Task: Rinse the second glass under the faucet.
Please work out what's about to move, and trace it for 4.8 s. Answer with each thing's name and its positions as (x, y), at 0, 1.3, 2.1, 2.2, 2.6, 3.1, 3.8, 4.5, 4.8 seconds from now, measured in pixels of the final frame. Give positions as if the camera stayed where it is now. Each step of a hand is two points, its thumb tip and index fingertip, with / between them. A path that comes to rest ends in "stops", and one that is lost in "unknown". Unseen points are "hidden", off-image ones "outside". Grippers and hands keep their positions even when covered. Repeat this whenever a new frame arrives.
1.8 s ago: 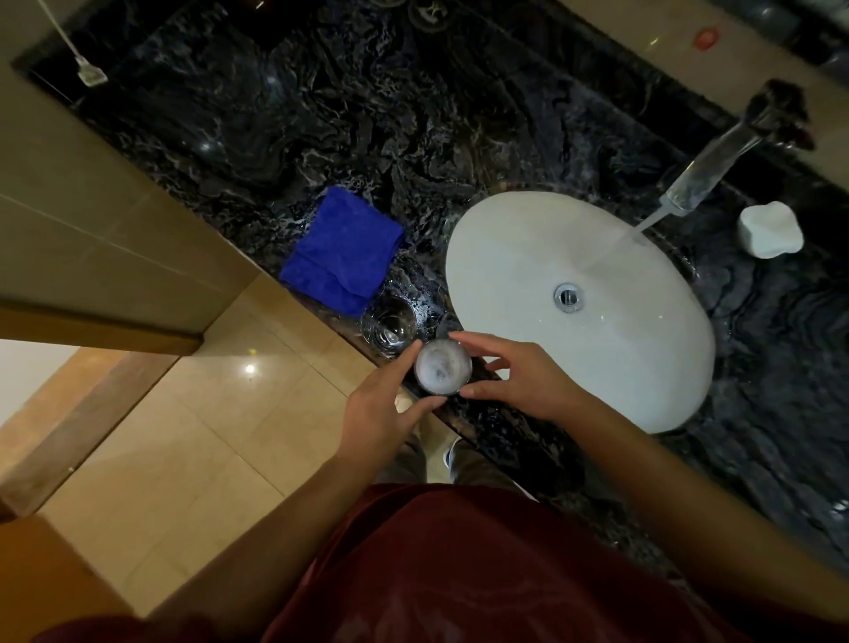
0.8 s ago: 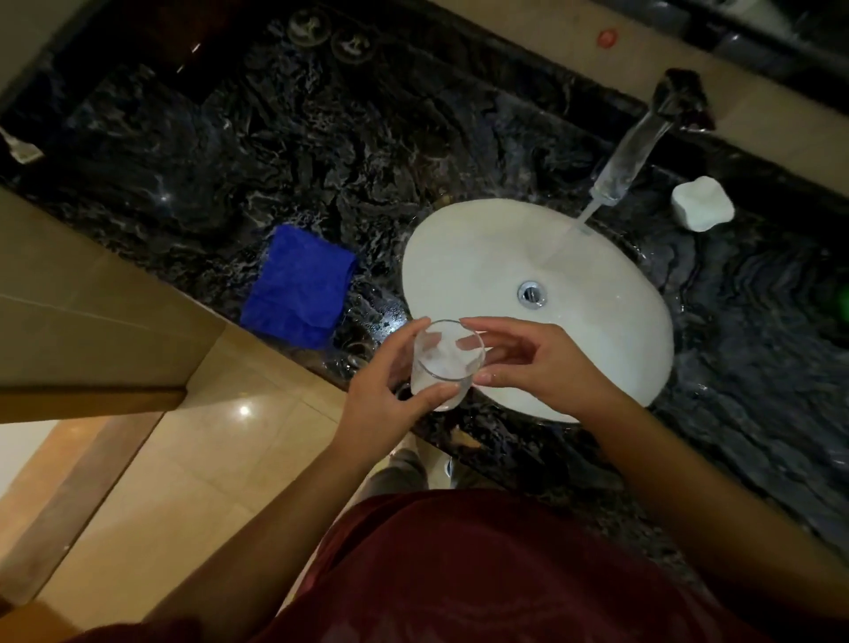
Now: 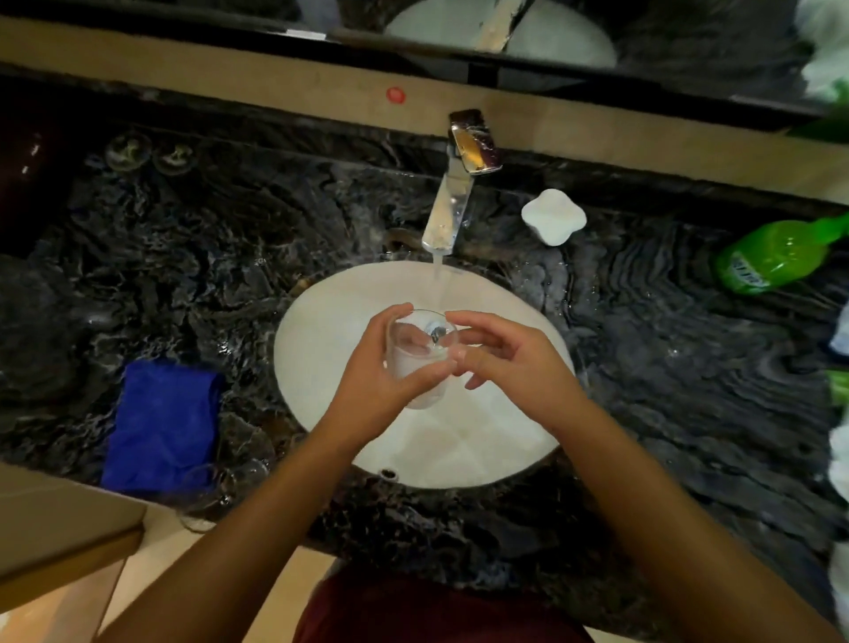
clear drinking glass: (421, 358) (427, 304) (437, 311) (437, 306) (433, 301) (420, 309) (433, 303) (434, 297) (428, 290)
left hand: (451, 362)/(419, 311) (432, 268)/(446, 285) (427, 269)/(441, 282) (430, 264)/(441, 282) (423, 278)/(432, 278) (414, 285)/(426, 303) (422, 275)/(433, 292) (446, 325)/(444, 306) (435, 317)/(425, 278)
right hand: (458, 346)/(450, 316) (447, 278)/(434, 289) (431, 262)/(420, 295) (428, 266)/(416, 294) (439, 278)/(443, 287) (416, 273)/(440, 286) (445, 282)/(446, 292) (444, 285)/(421, 306) (462, 280)/(455, 280)

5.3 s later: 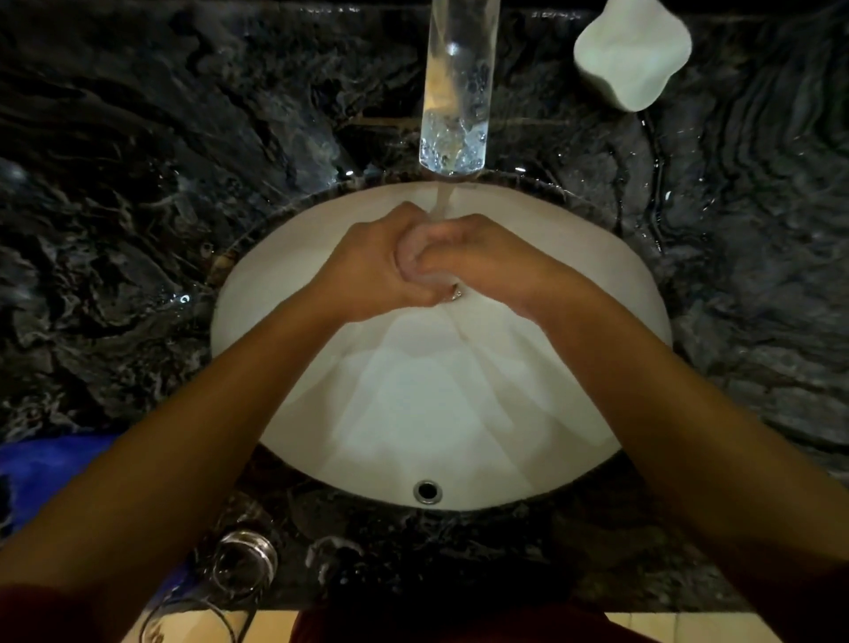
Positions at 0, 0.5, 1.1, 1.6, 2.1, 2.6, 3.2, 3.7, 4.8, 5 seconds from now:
clear drinking glass: (424, 252) (444, 247) (436, 285) (449, 266) (432, 262) (420, 223) (422, 230) (438, 256) (431, 234) (439, 227)
left hand: (455, 297)/(436, 240) (467, 287)/(438, 216) (419, 237)/(445, 283) (410, 227)/(419, 224) (421, 223)/(433, 247) (393, 185)/(432, 201) (396, 172)/(425, 198) (428, 225)/(426, 224) (411, 186)/(420, 203) (464, 217)/(431, 190)
right hand: (414, 268)/(403, 271) (436, 195)/(415, 225) (409, 272)/(454, 240) (412, 286)/(424, 308) (416, 216)/(436, 219) (429, 189)/(434, 212) (438, 194)/(433, 240) (451, 186)/(430, 217) (455, 193)/(410, 217) (465, 186)/(418, 208)

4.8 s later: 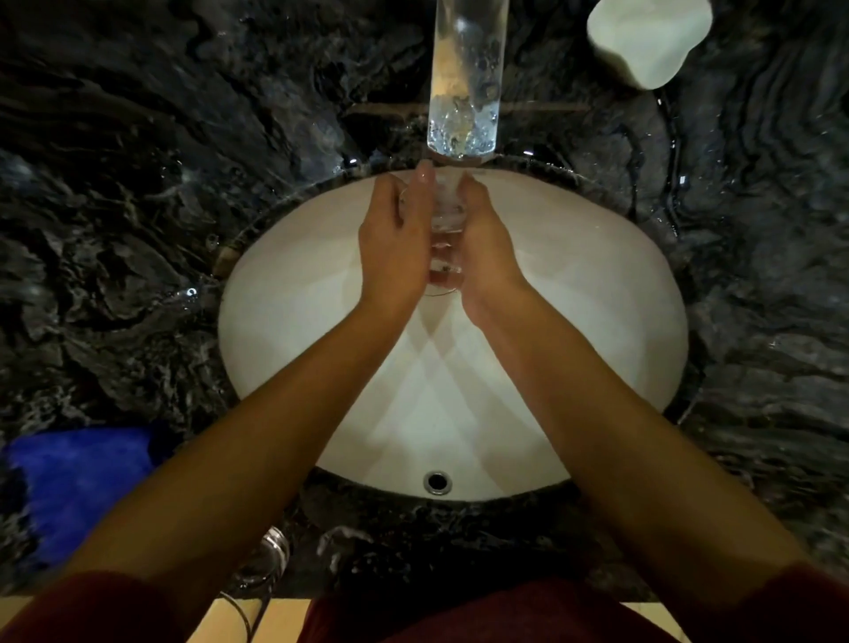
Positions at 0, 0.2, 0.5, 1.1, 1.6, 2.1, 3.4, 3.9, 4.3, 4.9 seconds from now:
clear drinking glass: (439, 223) (447, 215) (440, 223) (445, 231) (441, 229) (447, 237) (435, 246) (444, 246) (445, 230) (446, 224)
left hand: (417, 172)/(427, 190) (473, 204)/(439, 176) (437, 198)/(439, 184) (433, 197)/(442, 198) (459, 239)/(432, 197) (476, 264)/(440, 197) (455, 249)/(436, 231) (464, 291)/(448, 221) (481, 266)/(442, 185) (480, 264)/(452, 168)
right hand: (463, 179)/(417, 205) (473, 173)/(425, 196) (460, 169)/(416, 238) (474, 219)/(452, 203) (468, 211)/(459, 229) (421, 199)/(417, 225) (428, 183)/(418, 223) (413, 236)/(457, 226) (443, 236)/(446, 245) (434, 209)/(442, 222)

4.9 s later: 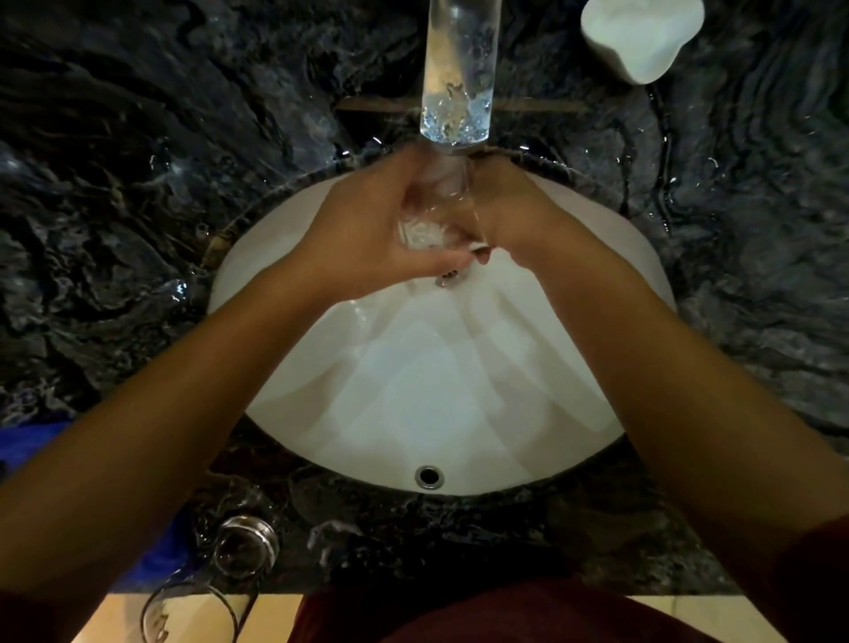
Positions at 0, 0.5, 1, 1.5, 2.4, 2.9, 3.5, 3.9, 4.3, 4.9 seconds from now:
clear drinking glass: (439, 216) (432, 223) (424, 251) (439, 219) (434, 205) (445, 230) (439, 239) (419, 316) (400, 387) (433, 465)
left hand: (473, 256)/(446, 160) (452, 205)/(431, 167) (411, 184)/(438, 224) (404, 151)/(433, 200) (467, 201)/(406, 130) (435, 139)/(449, 168) (395, 147)/(430, 190) (376, 243)/(421, 229) (417, 344)/(392, 258) (470, 415)/(354, 274)
right hand: (428, 202)/(435, 215) (446, 172)/(419, 190) (426, 173)/(412, 185) (419, 269)/(445, 173) (463, 168)/(432, 220) (472, 200)/(473, 184) (502, 181)/(507, 144) (452, 79)/outside (464, 174)/outside (539, 490)/(479, 295)

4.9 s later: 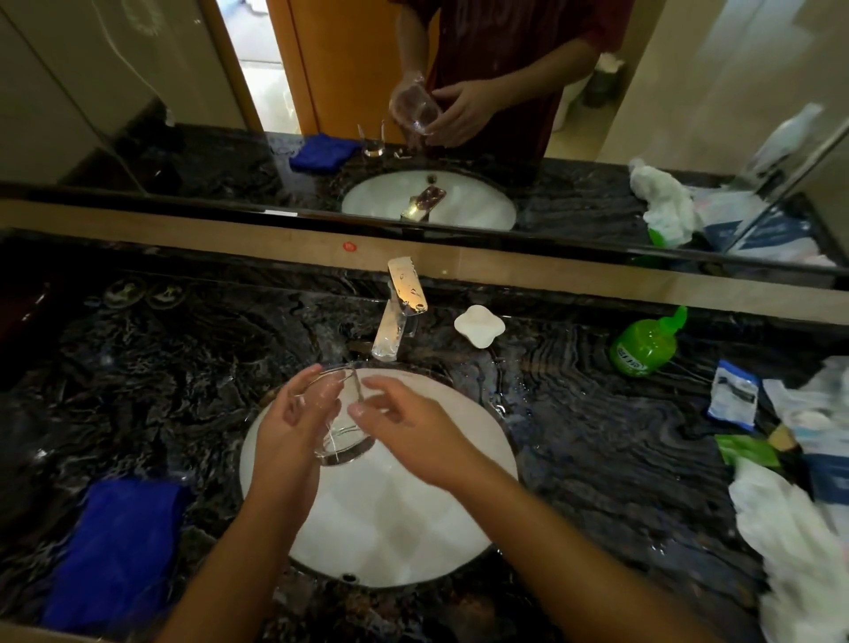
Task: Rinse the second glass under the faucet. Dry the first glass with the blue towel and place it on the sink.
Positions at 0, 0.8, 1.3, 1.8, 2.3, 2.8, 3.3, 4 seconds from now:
clear drinking glass: (334, 416) (183, 536) (68, 631) outside outside outside outside outside
blue towel: (117, 553) (117, 553) (117, 553) (117, 553) (117, 553) (117, 553) (122, 540) (28, 511)
left hand: (341, 385)/(328, 368) (126, 554)/(148, 523) outside/(42, 570) outside/(25, 617) outside outside outside outside
right hand: (353, 405)/(359, 379) (201, 526)/(208, 492) outside/(123, 572) outside/(93, 602) outside/(30, 613) (127, 517)/(139, 476) (145, 520)/(151, 473) (22, 493)/(36, 488)

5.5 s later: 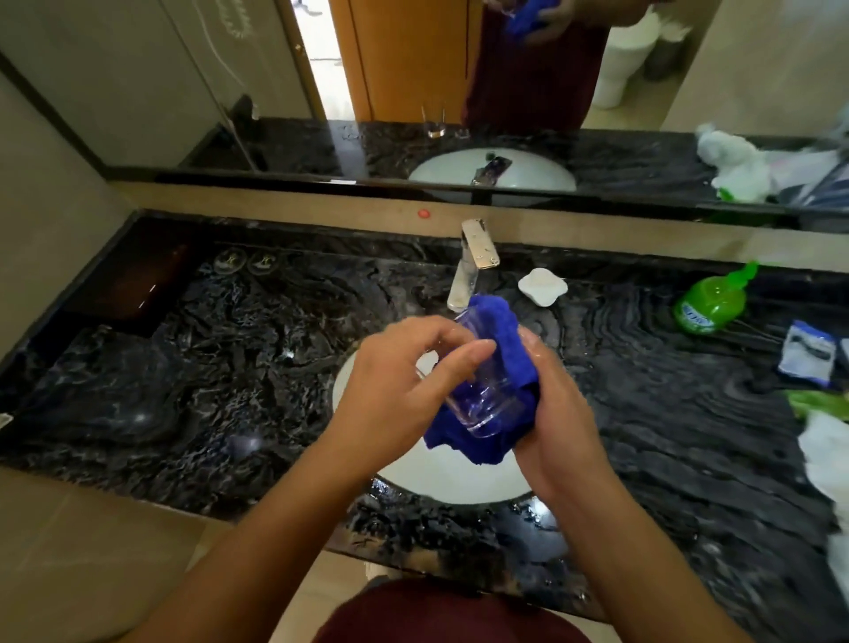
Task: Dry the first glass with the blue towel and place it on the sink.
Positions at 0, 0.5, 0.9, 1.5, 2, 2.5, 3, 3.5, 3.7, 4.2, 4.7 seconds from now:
clear drinking glass: (471, 381) (482, 358) (492, 363) (473, 317) (487, 324) (459, 293) (438, 346) (479, 310) (443, 302) (458, 345) (412, 318)
blue towel: (494, 378) (513, 316) (508, 299) (508, 328) (498, 282) (502, 289) (437, 310) (482, 301) (491, 310) (467, 297) (453, 308)
left hand: (482, 339)/(469, 356) (451, 309)/(473, 327) (461, 318)/(469, 326) (426, 317)/(455, 325) (442, 314)/(476, 326) (388, 289)/(474, 305) (394, 274)/(453, 305) (405, 286)/(466, 298) (389, 274)/(440, 293) (402, 294)/(448, 324) (380, 284)/(438, 310)
right hand: (516, 336)/(484, 325) (528, 320)/(504, 298) (544, 297)/(512, 287) (535, 310)/(487, 299) (542, 286)/(505, 280) (478, 317)/(522, 262) (430, 287)/(415, 291) (514, 269)/(474, 268) (509, 288)/(493, 261) (487, 260)/(464, 275) (444, 333)/(442, 285)

